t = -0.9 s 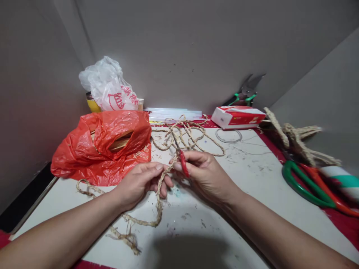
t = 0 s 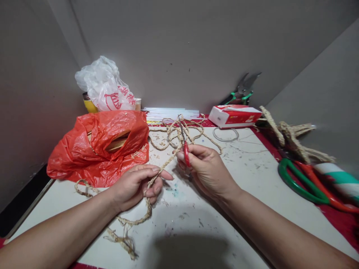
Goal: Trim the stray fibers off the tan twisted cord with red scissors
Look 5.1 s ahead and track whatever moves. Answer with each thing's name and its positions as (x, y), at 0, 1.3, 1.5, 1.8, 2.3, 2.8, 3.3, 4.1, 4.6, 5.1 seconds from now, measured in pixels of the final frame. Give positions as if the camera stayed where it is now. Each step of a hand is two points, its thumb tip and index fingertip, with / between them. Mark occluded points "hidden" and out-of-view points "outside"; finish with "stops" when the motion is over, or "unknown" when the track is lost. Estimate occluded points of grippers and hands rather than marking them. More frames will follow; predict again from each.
small red-handled scissors: (185, 146) (168, 166) (176, 162) (167, 165) (164, 166) (164, 166) (166, 166) (187, 144) (164, 165) (163, 166)
long tan twisted cord: (164, 166) (151, 151) (147, 147) (148, 151) (149, 152) (149, 153) (149, 154) (171, 164) (148, 153) (148, 155)
left hand: (160, 170)/(172, 178) (150, 156)/(150, 160) (147, 155)/(148, 157) (148, 157)/(149, 156) (151, 159)/(150, 158) (151, 160)/(149, 159) (152, 160)/(150, 158) (166, 172)/(167, 170) (152, 159)/(149, 158) (151, 160)/(148, 161)
right hand: (175, 155)/(180, 160) (174, 173)/(181, 179) (176, 171)/(181, 175) (172, 170)/(178, 167) (169, 173)/(177, 170) (169, 173)/(176, 172) (171, 171)/(180, 179) (180, 152)/(179, 156) (170, 172)/(177, 172) (167, 174)/(177, 174)

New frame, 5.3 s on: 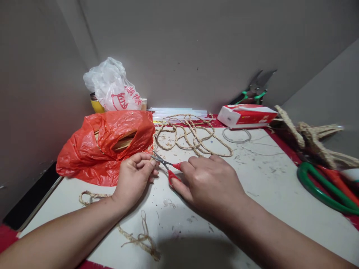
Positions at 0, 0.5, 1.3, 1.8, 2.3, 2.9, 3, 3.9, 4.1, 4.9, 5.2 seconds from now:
small red-handled scissors: (169, 167) (169, 168) (171, 167) (171, 165) (170, 171) (169, 169) (168, 169) (171, 160) stops
long tan twisted cord: (154, 155) (154, 155) (155, 155) (156, 156) (155, 156) (153, 153) (153, 153) (151, 148) (151, 148) (153, 151) (153, 151)
left hand: (158, 160)/(154, 161) (158, 160)/(155, 161) (158, 160)/(157, 160) (156, 160)/(156, 160) (157, 161)/(155, 159) (156, 156)/(153, 157) (156, 157)/(153, 157) (152, 152)/(151, 150) (152, 152)/(152, 151) (158, 157)/(156, 156) (157, 158)/(155, 156)
right hand: (174, 176)/(185, 176) (174, 177)/(186, 178) (175, 175)/(190, 177) (175, 175)/(185, 179) (176, 180)/(190, 190) (175, 178)/(184, 181) (174, 178)/(184, 179) (179, 165)/(182, 163) (179, 165)/(182, 163) (176, 167)/(182, 165) (175, 170)/(182, 170)

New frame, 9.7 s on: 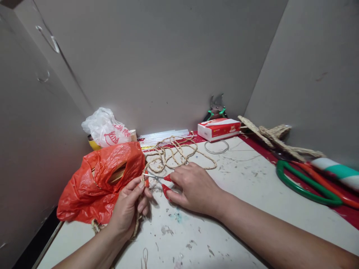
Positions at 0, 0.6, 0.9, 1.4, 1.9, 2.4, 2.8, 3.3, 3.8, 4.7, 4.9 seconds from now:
small red-handled scissors: (163, 182) (163, 182) (164, 180) (162, 188) (164, 183) (164, 188) (165, 185) (164, 187) (164, 187) (164, 191) (164, 190)
right hand: (168, 190)/(172, 185) (166, 189)/(173, 186) (168, 186)/(177, 191) (167, 196)/(175, 195) (169, 189)/(178, 195) (172, 194)/(180, 196) (172, 191)/(181, 194) (171, 194)/(179, 195) (170, 193)/(178, 193) (170, 197)/(179, 198) (170, 197)/(179, 199)

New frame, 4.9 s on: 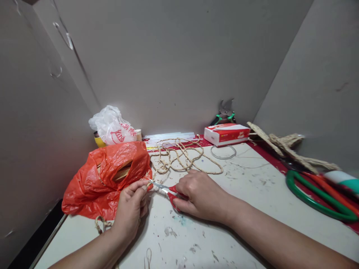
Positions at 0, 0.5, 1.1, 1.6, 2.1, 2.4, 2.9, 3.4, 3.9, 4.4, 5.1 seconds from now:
small red-handled scissors: (169, 191) (168, 191) (170, 184) (167, 188) (168, 188) (171, 178) (166, 183) (165, 186) (166, 188) (166, 187) (165, 179)
long tan twisted cord: (150, 180) (152, 183) (150, 177) (149, 178) (149, 176) (150, 175) (154, 183) (150, 180) (152, 178) (150, 180) (162, 194)
left hand: (149, 184)/(150, 185) (153, 186)/(153, 185) (149, 182)/(152, 181) (151, 184)/(153, 178) (150, 184)/(152, 178) (150, 183)/(151, 179) (155, 187)/(156, 181) (152, 184)/(150, 177) (153, 185)/(152, 180) (152, 185)/(153, 180) (164, 200)/(167, 197)
right hand: (175, 198)/(184, 201) (174, 199)/(184, 200) (176, 192)/(185, 195) (173, 195)/(180, 195) (172, 195)/(179, 196) (175, 184)/(183, 191) (172, 191)/(178, 197) (170, 193)/(178, 195) (172, 197)/(179, 198) (171, 194)/(181, 198) (170, 187)/(177, 198)

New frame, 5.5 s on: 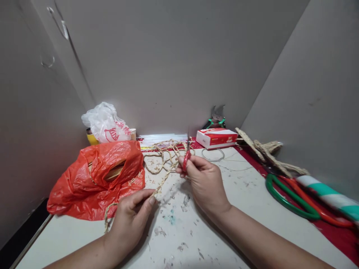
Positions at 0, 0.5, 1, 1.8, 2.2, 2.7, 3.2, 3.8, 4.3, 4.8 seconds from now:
small red-handled scissors: (187, 157) (175, 167) (167, 177) (159, 191) (162, 184) (162, 183) (162, 184) (161, 186) (159, 186) (161, 183)
long tan twisted cord: (164, 179) (165, 190) (160, 195) (144, 182) (142, 179) stops
left hand: (153, 199)/(158, 195) (155, 195)/(159, 186) (163, 205)/(167, 212) (144, 184)/(144, 182) (143, 183)/(144, 182) (144, 185)/(148, 178) (143, 183)/(146, 177) (146, 188)/(144, 179) stops
right hand: (179, 159)/(180, 167) (166, 170)/(168, 177) (161, 182)/(166, 190) (164, 198)/(170, 193) (165, 190)/(173, 193) (166, 188)/(173, 190) (165, 189)/(172, 191) (164, 194)/(169, 185) (162, 196)/(169, 190) (163, 191)/(171, 192)

